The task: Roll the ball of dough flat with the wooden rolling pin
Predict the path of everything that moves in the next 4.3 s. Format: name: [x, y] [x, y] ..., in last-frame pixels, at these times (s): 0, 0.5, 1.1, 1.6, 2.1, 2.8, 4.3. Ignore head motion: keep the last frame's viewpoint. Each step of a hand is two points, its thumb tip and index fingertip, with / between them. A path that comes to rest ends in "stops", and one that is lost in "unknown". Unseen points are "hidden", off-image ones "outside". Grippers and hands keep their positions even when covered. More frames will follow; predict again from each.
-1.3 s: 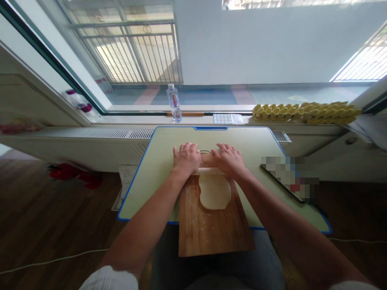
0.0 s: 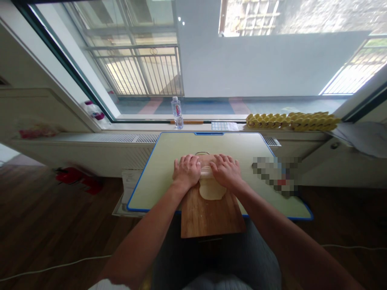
wooden rolling pin: [206, 174] [206, 175] [207, 172] [207, 169] [206, 167] [206, 165] [206, 173]
left hand: [199, 163]/[199, 159] [199, 161]/[199, 158] [199, 157]/[199, 155] [197, 153]/[198, 151] [197, 148]/[197, 148] [196, 143]/[197, 143] [199, 161]/[199, 157]
right hand: [212, 163]/[214, 156] [211, 161]/[214, 154] [211, 156]/[213, 151] [209, 151]/[213, 148] [209, 147]/[213, 146] [209, 143]/[214, 143] [211, 159]/[214, 153]

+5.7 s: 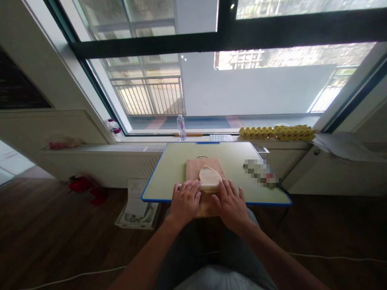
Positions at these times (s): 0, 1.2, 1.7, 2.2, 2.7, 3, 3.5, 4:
wooden rolling pin: [208, 187] [209, 179] [210, 182] [210, 182] [210, 181] stops
left hand: [199, 192]/[202, 182] [204, 175]/[201, 168] [205, 181]/[206, 175] [199, 173]/[198, 164] [200, 172]/[201, 165] [200, 173]/[201, 166] [200, 173]/[201, 166] [200, 169]/[201, 162]
right hand: [215, 194]/[219, 180] [218, 170]/[220, 164] [219, 171]/[222, 163] [218, 168]/[218, 162] [217, 166]/[219, 161] [218, 167]/[219, 161] [217, 168]/[218, 161] [216, 163]/[218, 158]

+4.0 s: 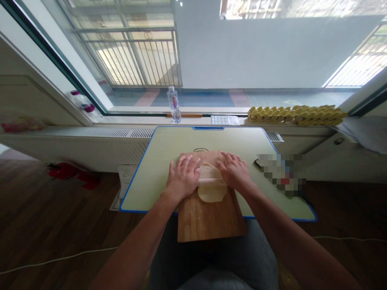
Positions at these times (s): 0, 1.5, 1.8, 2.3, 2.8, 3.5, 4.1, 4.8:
right hand: [220, 161]/[222, 153] [219, 159]/[222, 152] [222, 170]/[223, 161] [218, 158]/[222, 152] [220, 164]/[221, 157] [223, 164]/[222, 159] [218, 163]/[220, 154] [216, 160]/[219, 151]

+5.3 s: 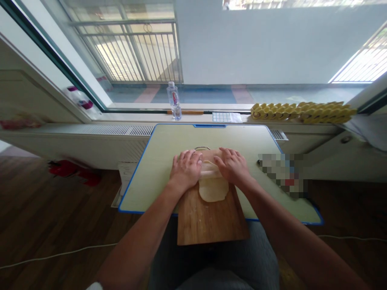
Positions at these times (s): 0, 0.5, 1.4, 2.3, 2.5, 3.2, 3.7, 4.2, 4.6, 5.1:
wooden rolling pin: [209, 174] [211, 178] [210, 174] [208, 169] [208, 168] [207, 169] [208, 171] [206, 166] stops
left hand: [200, 162]/[201, 154] [202, 170]/[202, 161] [201, 167]/[200, 159] [200, 157]/[200, 150] [200, 155]/[200, 149] [199, 156]/[199, 152] [199, 160]/[199, 156] [198, 153]/[198, 150] [198, 150]/[198, 149] [200, 159]/[199, 154]
right hand: [216, 157]/[219, 149] [222, 164]/[222, 155] [222, 161]/[221, 153] [217, 155]/[218, 146] [215, 152]/[218, 145] [216, 155]/[216, 147] [217, 158]/[217, 151] [213, 151]/[214, 145] [213, 149]/[213, 144] [215, 155]/[215, 150]

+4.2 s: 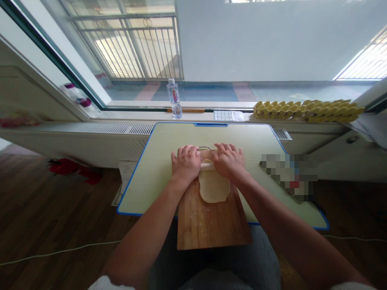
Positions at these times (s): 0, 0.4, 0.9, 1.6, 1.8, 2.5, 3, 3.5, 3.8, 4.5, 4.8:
left hand: [199, 153]/[199, 150] [199, 150]/[199, 149] [201, 159]/[200, 155] [199, 145]/[199, 144] [199, 145]/[199, 144] [203, 167]/[201, 157] [204, 171]/[202, 160] [203, 158]/[200, 151] [204, 169]/[203, 158] [202, 154]/[200, 148] [201, 148]/[200, 143]
right hand: [215, 152]/[215, 145] [214, 149]/[215, 144] [216, 156]/[216, 150] [210, 143]/[213, 140] [211, 143]/[214, 139] [214, 163]/[219, 154] [216, 160]/[218, 150] [213, 151]/[216, 142] [216, 160]/[221, 148] [212, 147]/[217, 140] [212, 141]/[216, 137]

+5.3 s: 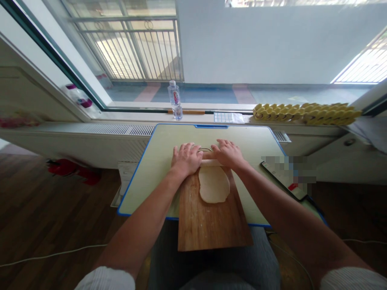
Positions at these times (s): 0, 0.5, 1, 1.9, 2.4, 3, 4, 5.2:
wooden rolling pin: [209, 163] [209, 173] [208, 183] [212, 180] [212, 180] [211, 174] [212, 176] [211, 171]
left hand: [202, 152]/[201, 147] [204, 170]/[203, 159] [195, 179]/[193, 170] [202, 169]/[200, 166] [204, 170]/[203, 160] [204, 159]/[203, 153] [204, 163]/[203, 155] [204, 154]/[202, 148]

